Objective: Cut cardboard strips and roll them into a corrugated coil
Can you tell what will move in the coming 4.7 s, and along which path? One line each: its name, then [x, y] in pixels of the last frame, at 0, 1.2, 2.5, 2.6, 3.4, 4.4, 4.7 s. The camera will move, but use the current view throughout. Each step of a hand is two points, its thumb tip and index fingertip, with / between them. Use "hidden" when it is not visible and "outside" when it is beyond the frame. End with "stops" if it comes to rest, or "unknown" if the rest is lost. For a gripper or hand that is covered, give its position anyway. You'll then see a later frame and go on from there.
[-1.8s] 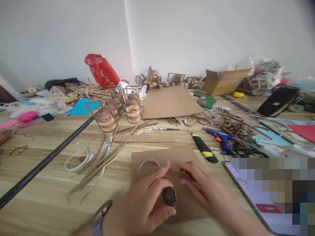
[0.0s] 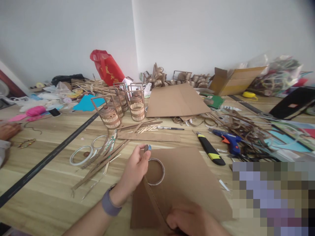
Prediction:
corrugated cardboard coil with strip tail: [147, 150] [139, 145] [170, 183] [170, 184] [168, 187] [171, 196] [171, 191]
left hand: [151, 149]/[149, 149] [144, 144]/[142, 144] [170, 180]/[176, 183] [170, 181]/[177, 185] [177, 191]/[181, 192] [178, 210]/[177, 182] [186, 208]/[177, 194]

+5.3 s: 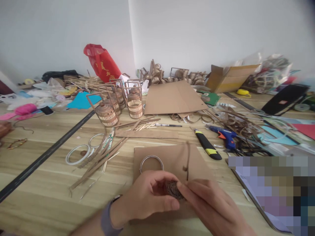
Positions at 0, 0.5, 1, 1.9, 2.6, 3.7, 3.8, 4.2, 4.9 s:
corrugated cardboard coil with strip tail: [174, 189] [171, 193] [174, 191] [167, 176] [169, 182] [169, 181] [169, 179] [169, 178] [173, 181]
left hand: [184, 209]/[182, 193] [190, 217]/[184, 196] [183, 211]/[182, 193] [170, 184]/[171, 169] [182, 200]/[178, 182] [174, 197]/[178, 184] [176, 192]/[177, 181] [176, 191]/[176, 171] [180, 196]/[178, 172]
right hand: [191, 197]/[176, 187] [194, 206]/[174, 192] [193, 205]/[176, 193] [184, 175]/[184, 176] [186, 184]/[181, 191] [193, 205]/[171, 194] [196, 209]/[173, 196] [182, 194]/[186, 188] [187, 202]/[188, 210]

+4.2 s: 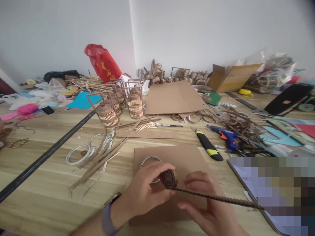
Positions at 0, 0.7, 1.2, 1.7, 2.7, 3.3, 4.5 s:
corrugated cardboard coil with strip tail: [169, 179] [173, 182] [173, 185] [165, 175] [168, 196] [172, 196] [175, 193]
thin white tape roll: [152, 168] [152, 168] [152, 168] [152, 168] [171, 171] [172, 170] [170, 167]
left hand: [176, 192]/[176, 172] [180, 197]/[179, 173] [180, 200]/[180, 177] [171, 185]/[171, 166] [176, 219]/[177, 199] [180, 219]/[182, 194] [180, 212]/[181, 189]
right hand: [183, 195]/[186, 189] [188, 204]/[189, 212] [188, 199]/[186, 200] [186, 186]/[181, 183] [189, 170]/[181, 165] [192, 172]/[185, 166] [187, 169]/[188, 165]

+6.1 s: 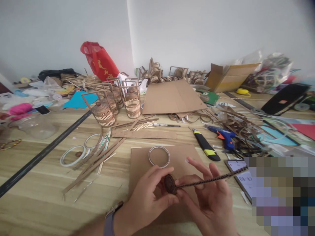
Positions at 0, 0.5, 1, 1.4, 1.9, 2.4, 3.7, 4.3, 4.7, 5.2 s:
left hand: [181, 198]/[175, 172] [169, 193]/[176, 175] [173, 195]/[177, 178] [175, 197]/[179, 179] [181, 200]/[181, 181] [181, 202]/[179, 182] [165, 190]/[170, 175] [165, 190]/[170, 177] [166, 191]/[171, 178] [165, 191]/[171, 180]
right hand: [183, 184]/[211, 162] [201, 183]/[207, 157] [184, 187]/[184, 157] [185, 186]/[185, 159] [182, 183]/[188, 158] [183, 191]/[191, 167] [179, 182]/[174, 185] [179, 186]/[172, 187] [181, 183]/[174, 186] [181, 184]/[178, 192]

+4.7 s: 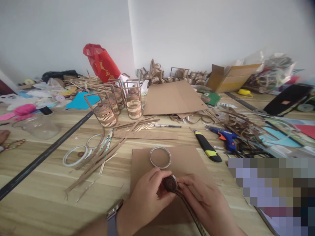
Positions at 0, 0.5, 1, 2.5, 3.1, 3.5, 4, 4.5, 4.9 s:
corrugated cardboard coil with strip tail: [170, 184] [170, 185] [173, 189] [164, 175] [173, 184] [176, 184] [172, 183] [172, 185] [172, 188]
left hand: [167, 192]/[172, 178] [167, 192]/[172, 180] [168, 195]/[174, 181] [164, 180]/[165, 169] [171, 185]/[177, 176] [170, 190]/[179, 182] [168, 184]/[174, 171] [167, 187]/[179, 174] [172, 194]/[179, 184]
right hand: [182, 184]/[175, 187] [182, 185]/[179, 192] [187, 188]/[186, 197] [178, 184]/[179, 178] [177, 181]/[177, 185] [175, 183]/[175, 174] [176, 178]/[171, 182] [172, 183]/[180, 197] [174, 187]/[180, 205]

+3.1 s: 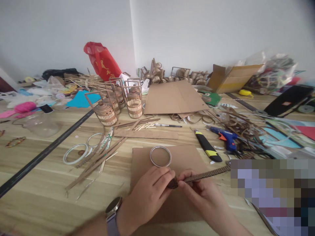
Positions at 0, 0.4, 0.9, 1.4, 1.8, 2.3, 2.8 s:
left hand: [171, 184]/[177, 175] [170, 189]/[179, 181] [168, 183]/[174, 170] [168, 186]/[179, 173] [172, 192]/[179, 183] [172, 187]/[175, 169] [174, 193]/[174, 178]
right hand: [177, 180]/[178, 184] [175, 182]/[175, 173] [177, 177]/[172, 181] [173, 182]/[180, 196] [174, 186]/[180, 203] [175, 180]/[180, 197] [168, 193]/[176, 206]

